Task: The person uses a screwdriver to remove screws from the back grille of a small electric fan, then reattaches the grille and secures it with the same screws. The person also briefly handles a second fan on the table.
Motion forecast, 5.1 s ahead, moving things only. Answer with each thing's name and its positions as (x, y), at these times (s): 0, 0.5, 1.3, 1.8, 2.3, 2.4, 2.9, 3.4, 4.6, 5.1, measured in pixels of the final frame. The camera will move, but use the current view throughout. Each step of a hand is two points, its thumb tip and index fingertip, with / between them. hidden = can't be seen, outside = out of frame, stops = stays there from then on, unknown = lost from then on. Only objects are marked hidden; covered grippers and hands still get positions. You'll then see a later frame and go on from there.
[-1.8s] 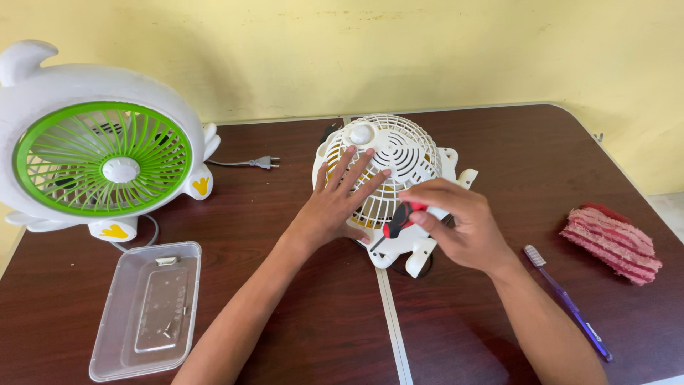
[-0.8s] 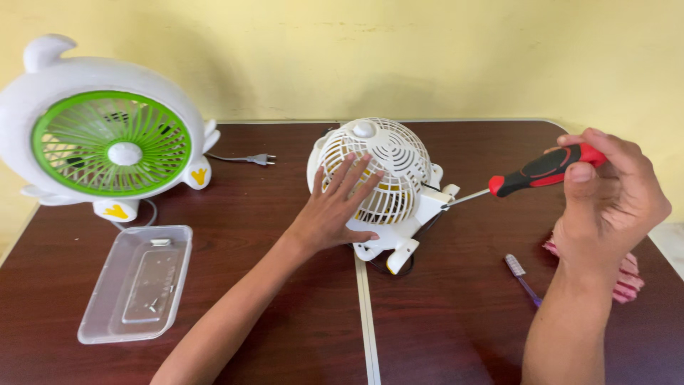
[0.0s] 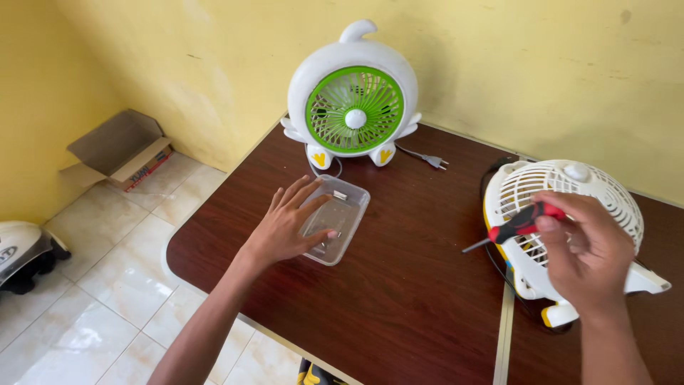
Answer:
red and black screwdriver: (515, 226) (349, 198) (336, 206) (367, 195) (515, 203) (560, 215) outside outside outside outside
white and yellow fan: (561, 230) (561, 230) (561, 230) (561, 230) (561, 230) (561, 230) (561, 230) (559, 228) (575, 228) (582, 225)
small metal screw: (465, 250) (318, 232) hidden hidden hidden hidden hidden hidden hidden hidden
left hand: (333, 236)/(330, 197) (326, 262)/(315, 215) (325, 265)/(315, 216) (326, 262)/(316, 214) (328, 257)/(324, 212) (338, 253)/(333, 207) (457, 241)/(474, 189) (516, 218)/(518, 166) (513, 284)/(527, 255) (494, 236)/(524, 238)
right hand: (540, 216)/(542, 200) (363, 189)/(357, 174) (351, 197)/(347, 188) (388, 183)/(383, 171) (558, 189)/(561, 172) (614, 203)/(615, 187) outside outside outside outside

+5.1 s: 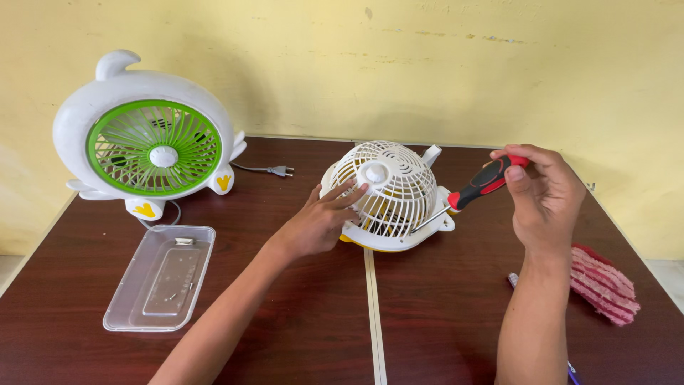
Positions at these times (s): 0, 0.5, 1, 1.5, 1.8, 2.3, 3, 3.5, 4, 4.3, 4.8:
red and black screwdriver: (474, 187) (468, 187) (414, 186) (380, 198) (372, 198) (366, 199) (360, 201) (357, 199) (358, 201) (359, 202) (365, 202)
left hand: (337, 227)/(359, 219) (340, 204)/(346, 163) (343, 223)/(349, 178) (339, 239)/(345, 193) stops
right hand: (509, 166)/(510, 155) (500, 166)/(502, 151) (442, 170)/(442, 157) (398, 185)/(396, 173) (390, 186)/(388, 176) (378, 191)/(376, 180) (371, 196)/(372, 185) (369, 197)/(369, 187) (370, 196)/(371, 188) (371, 196)/(371, 187) (377, 194)/(377, 184)

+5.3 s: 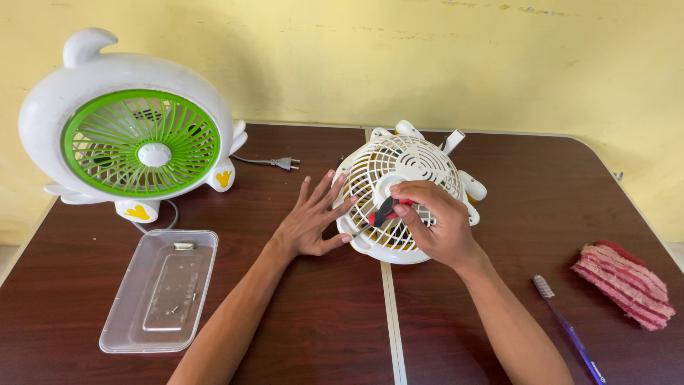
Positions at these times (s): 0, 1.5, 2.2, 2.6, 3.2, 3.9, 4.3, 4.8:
left hand: (350, 239)/(357, 197) (348, 231)/(357, 199) (343, 220)/(356, 196) stops
right hand: (397, 205)/(399, 194) (401, 211)/(387, 186) (391, 214)/(380, 188) (386, 217)/(382, 193) (391, 217)/(384, 184) (386, 219)/(380, 184) (385, 215)/(379, 184) (386, 221)/(376, 192)

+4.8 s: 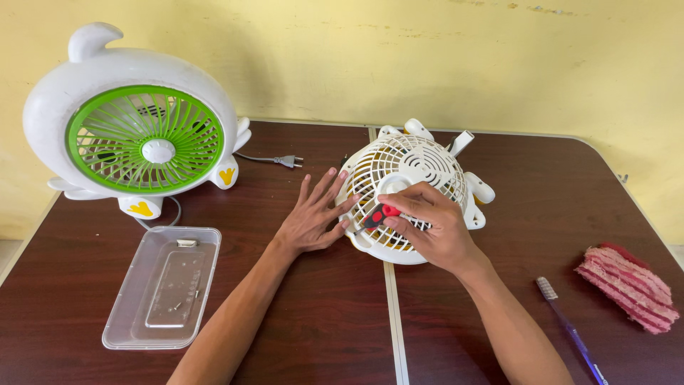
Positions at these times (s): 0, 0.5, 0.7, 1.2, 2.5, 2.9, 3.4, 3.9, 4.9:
red and black screwdriver: (375, 217) (375, 216) (377, 218) (386, 210) (381, 215) (372, 220) (379, 218) (382, 215) (505, 201)
left hand: (348, 221)/(360, 195) (351, 228)/(358, 190) (353, 229)/(358, 190) (357, 225)/(364, 187) (354, 227)/(360, 187) (355, 229)/(361, 189) (356, 230)/(363, 190) (355, 228)/(361, 189) (351, 222)/(351, 184)
right hand: (389, 221)/(379, 192) (388, 217)/(376, 196) (390, 221)/(376, 198) (395, 203)/(385, 184) (385, 214)/(378, 190) (376, 224)/(368, 199) (380, 222)/(374, 193) (382, 218)/(382, 195) (549, 188)/(559, 161)

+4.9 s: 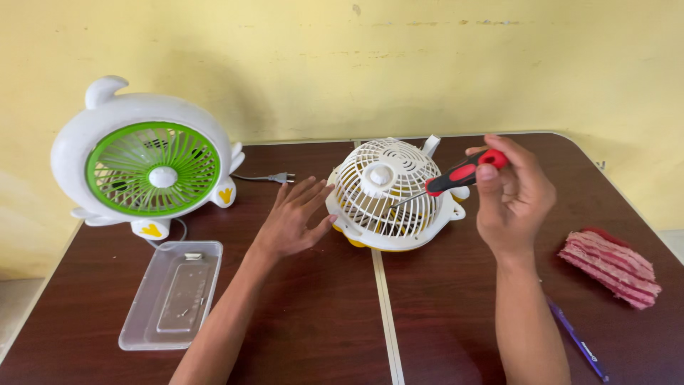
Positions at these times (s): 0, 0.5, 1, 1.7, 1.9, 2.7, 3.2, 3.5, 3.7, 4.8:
red and black screwdriver: (451, 180) (406, 201) (391, 203) (483, 197) (506, 191) (478, 183) (469, 189) (468, 190) (468, 192) (423, 220)
left hand: (334, 218)/(332, 184) (172, 298)/(166, 277) (181, 313)/(182, 310) (339, 251)/(336, 241) (389, 241)/(393, 235) (389, 252)/(386, 253) (395, 247)/(398, 242) (393, 252)/(394, 250) (390, 254)/(408, 249) (369, 245)/(410, 202)
right hand: (482, 164)/(490, 141) (426, 189)/(434, 169) (415, 195)/(420, 172) (523, 190)/(534, 162) (550, 187)/(563, 157) (504, 175)/(518, 147) (487, 181)/(497, 159) (486, 182)/(497, 159) (484, 185)/(494, 161) (435, 216)/(439, 199)

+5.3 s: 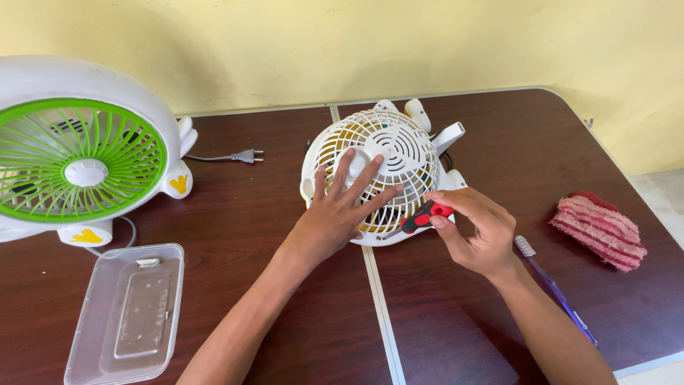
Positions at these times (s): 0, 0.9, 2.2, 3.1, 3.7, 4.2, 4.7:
red and black screwdriver: (418, 218) (414, 220) (386, 219) (391, 221) stops
right hand: (434, 214)/(439, 196) (428, 219)/(435, 201) (390, 221)/(380, 199) (400, 225)/(392, 204) (405, 218)/(390, 202) (406, 211)/(393, 191) (397, 220)/(388, 199)

